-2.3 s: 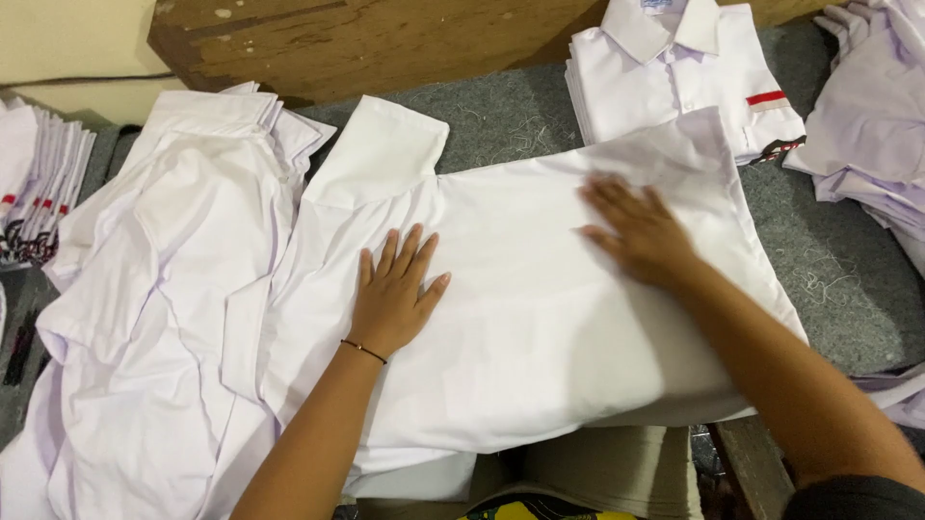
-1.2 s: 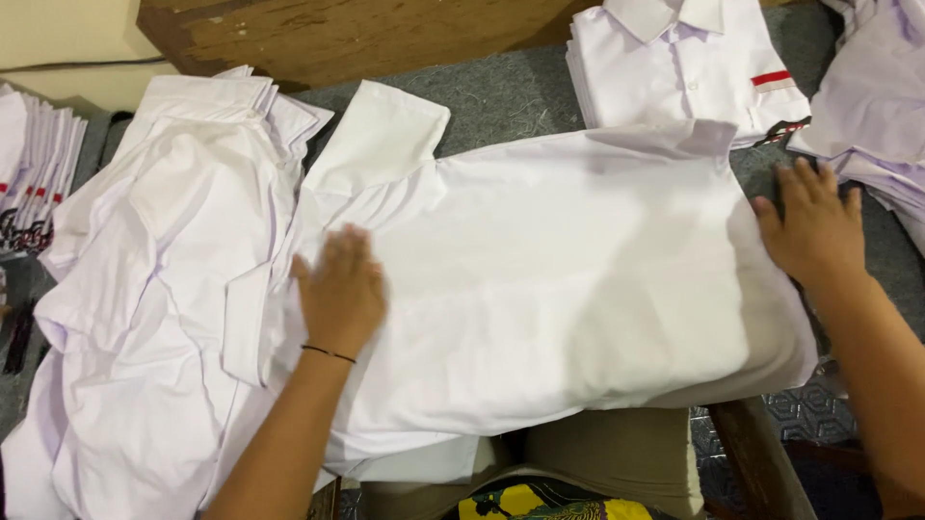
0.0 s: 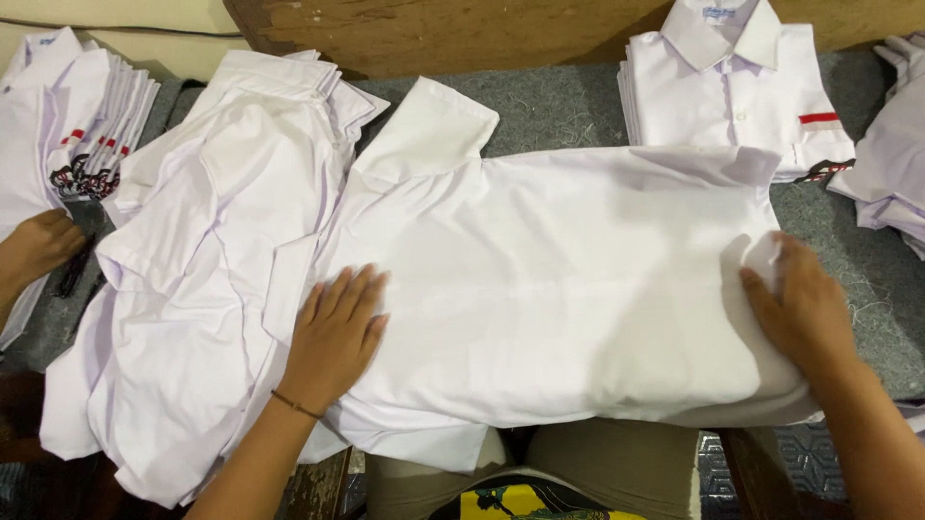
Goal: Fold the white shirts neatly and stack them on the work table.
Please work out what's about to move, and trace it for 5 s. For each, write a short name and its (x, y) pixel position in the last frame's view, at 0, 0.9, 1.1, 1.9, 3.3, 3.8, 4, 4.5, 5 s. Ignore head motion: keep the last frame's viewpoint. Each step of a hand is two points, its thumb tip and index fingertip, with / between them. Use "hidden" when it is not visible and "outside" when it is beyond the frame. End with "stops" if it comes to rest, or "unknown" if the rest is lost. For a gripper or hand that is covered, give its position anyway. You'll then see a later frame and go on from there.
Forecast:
white short-sleeved shirt: (542, 286) (553, 279) (557, 276) (542, 247) (534, 224) stops
left hand: (383, 316)/(383, 275) (365, 233)/(333, 214) (358, 215)/(330, 224) (339, 174)/(340, 131) (562, 431)/(598, 400) (571, 454)/(609, 423) (541, 357)/(554, 309) (455, 334)/(443, 277) (453, 335)/(440, 277)
right hand: (747, 271)/(775, 237) (751, 224)/(764, 226) (751, 217)/(751, 215) (745, 158)/(793, 126) (568, 281)/(563, 251) (600, 303)/(578, 263) (645, 313)/(630, 263) (667, 255)/(684, 211) (811, 221)/(837, 193)

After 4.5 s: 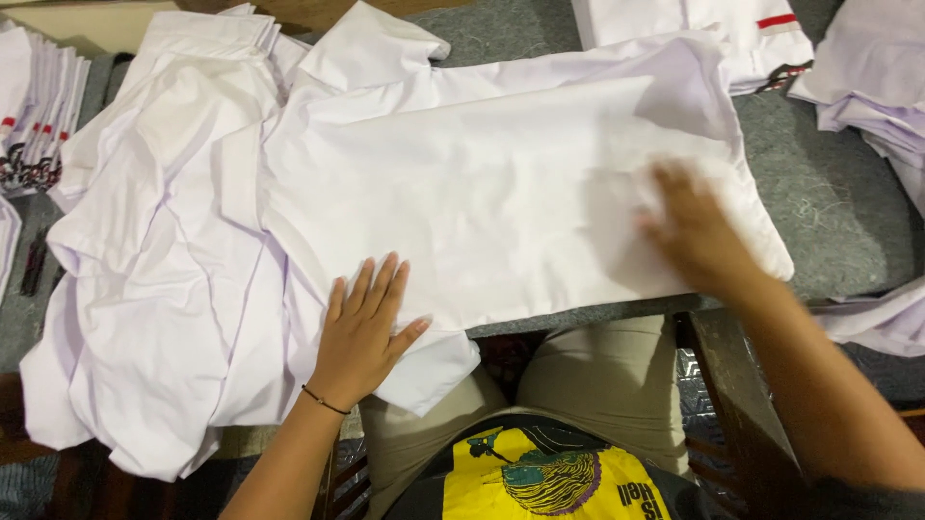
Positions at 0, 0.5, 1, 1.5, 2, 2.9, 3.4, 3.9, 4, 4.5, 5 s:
left hand: (425, 322)/(406, 264) (422, 324)/(403, 264) (408, 339)/(399, 285) (299, 373)/(300, 337) (297, 366)/(299, 357) (271, 340)/(295, 319) (265, 302)/(272, 282) (259, 280)/(266, 270) (264, 273)/(268, 269) (266, 279)/(261, 285) (278, 267)/(269, 285)
right hand: (640, 214)/(655, 164) (788, 162)/(814, 130) (789, 189)/(811, 151) (718, 294)/(701, 252) (747, 261)/(726, 244) (775, 234)/(775, 229) (781, 225)/(793, 214) (755, 196)/(764, 185) (748, 198)/(758, 184) (743, 199)/(762, 189) (743, 199)/(765, 196)

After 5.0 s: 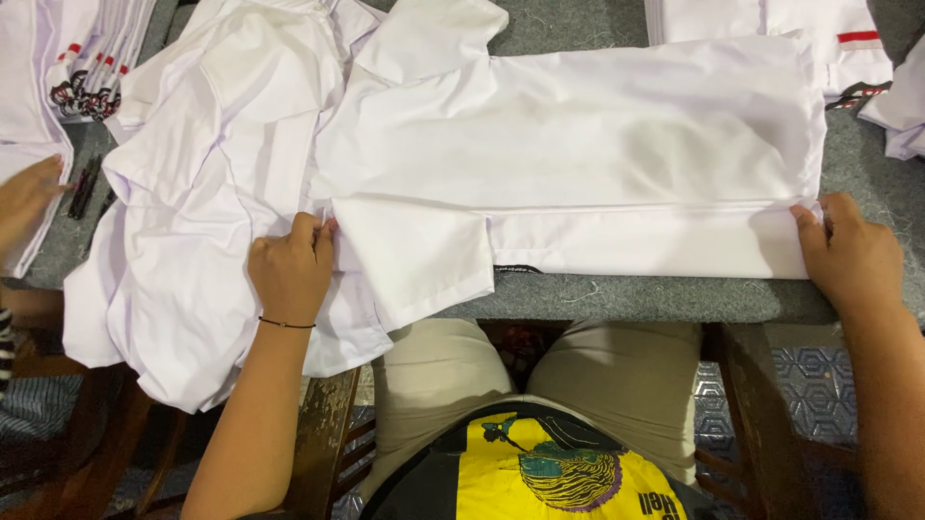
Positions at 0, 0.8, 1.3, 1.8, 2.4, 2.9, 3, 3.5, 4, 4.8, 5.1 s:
left hand: (324, 221)/(314, 238) (315, 233)/(317, 244) (324, 231)/(322, 234) (326, 230)/(319, 240) (468, 265)/(469, 223) (470, 262)/(468, 219) (470, 263)/(469, 222) (475, 268)/(473, 225) (476, 267)/(478, 219) (448, 264)/(456, 225) (369, 261)/(394, 235)
right hand: (803, 215)/(826, 215) (785, 206)/(817, 232) (801, 193)/(819, 219) (789, 196)/(826, 212) (504, 294)/(508, 237) (719, 215)/(787, 166) (599, 223)/(616, 185) (727, 242)/(719, 218) (613, 238)/(615, 189) (607, 264)/(591, 245) (532, 240)/(516, 226)

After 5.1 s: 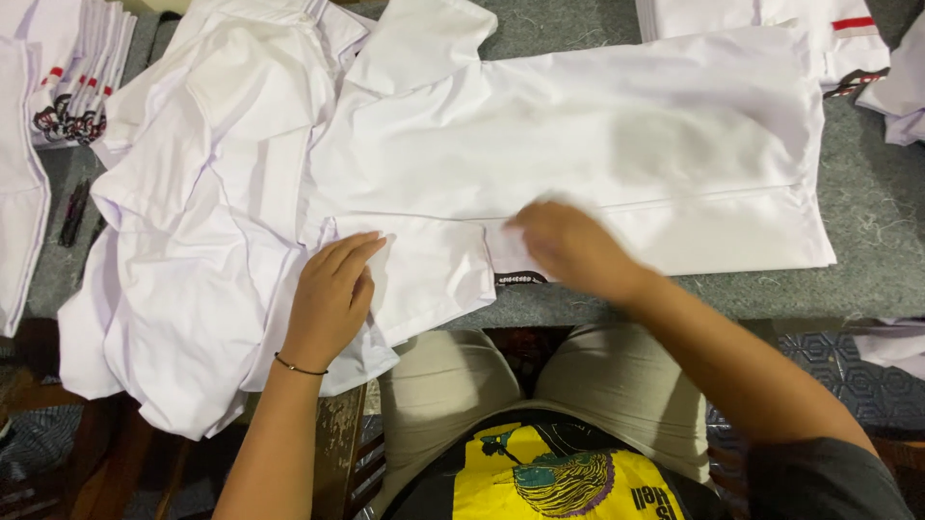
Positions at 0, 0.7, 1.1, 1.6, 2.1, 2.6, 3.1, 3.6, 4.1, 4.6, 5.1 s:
left hand: (363, 270)/(386, 242) (507, 279)/(510, 246) (520, 280)/(513, 240) (512, 277)/(508, 240) (524, 295)/(510, 238) (536, 317)/(506, 230) (507, 278)/(502, 227) (370, 218)/(395, 201) (344, 220)/(344, 195) (443, 267)/(441, 217) (445, 270)/(447, 219)
right hand: (526, 239)/(509, 226) (533, 223)/(537, 218) (543, 201)/(543, 199) (561, 298)/(551, 297) (521, 231)/(516, 220) (528, 209)/(526, 211) (546, 317)/(553, 309) (491, 295)/(466, 292) (482, 160)/(475, 162) (441, 160)/(462, 152) (420, 133)/(438, 129)

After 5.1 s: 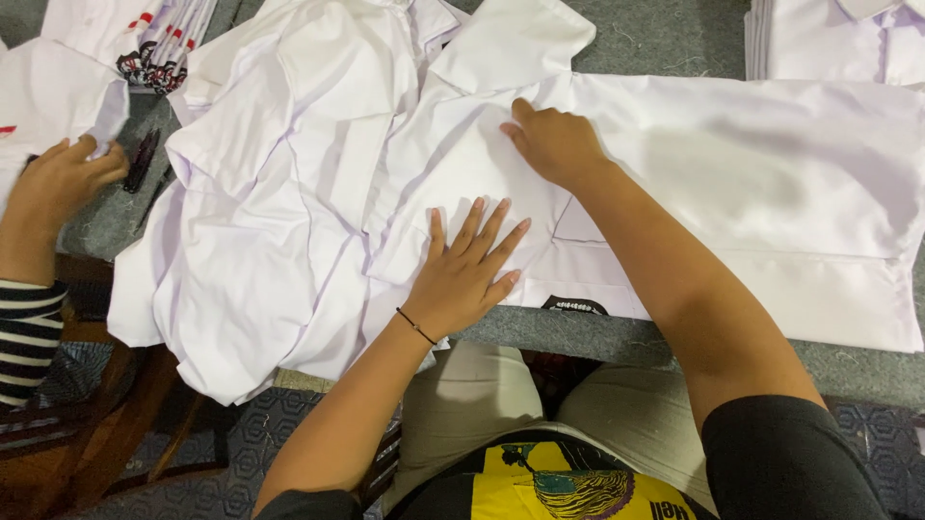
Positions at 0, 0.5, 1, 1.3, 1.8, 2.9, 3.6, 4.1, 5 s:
white short-sleeved shirt: (636, 195) (636, 194) (636, 194) (636, 194) (636, 194) (636, 194) (650, 185) (648, 181) (643, 183)
left hand: (516, 274)/(526, 223) (515, 277)/(524, 230) (516, 278)/(521, 236) (515, 280)/(522, 237) (514, 280)/(517, 244) (501, 249)/(509, 210) (506, 253)/(510, 211) (444, 146)/(452, 156) (459, 166)/(440, 174)
right hand: (508, 130)/(525, 128) (476, 151)/(477, 134) (420, 205)/(417, 201) (419, 177)/(415, 176) (404, 219)/(399, 215) (557, 340)/(564, 346) (546, 145)/(551, 134) (515, 254)/(500, 247) (564, 220)/(563, 227)

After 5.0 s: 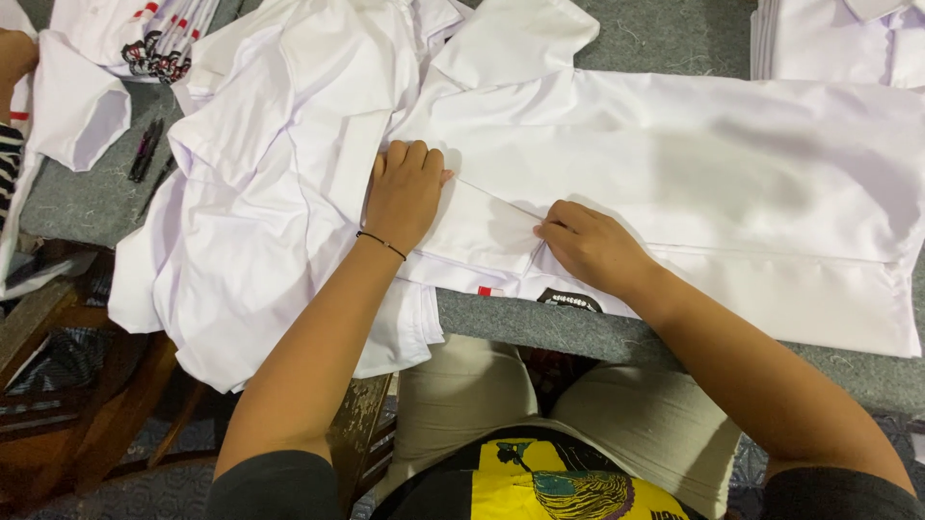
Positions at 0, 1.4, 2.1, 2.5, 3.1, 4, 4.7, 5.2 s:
white short-sleeved shirt: (629, 195) (652, 191) (669, 233) (685, 240) (664, 246) (670, 266) (659, 269) (657, 269)
left hand: (448, 173)/(429, 181) (405, 294)/(433, 248) (401, 305)/(432, 293) (433, 203)/(446, 175) (471, 92)/(452, 96) (439, 189)/(408, 195) (470, 139)/(448, 147) (448, 142)/(425, 149)
right hand: (550, 230)/(549, 237) outside outside outside outside outside outside outside

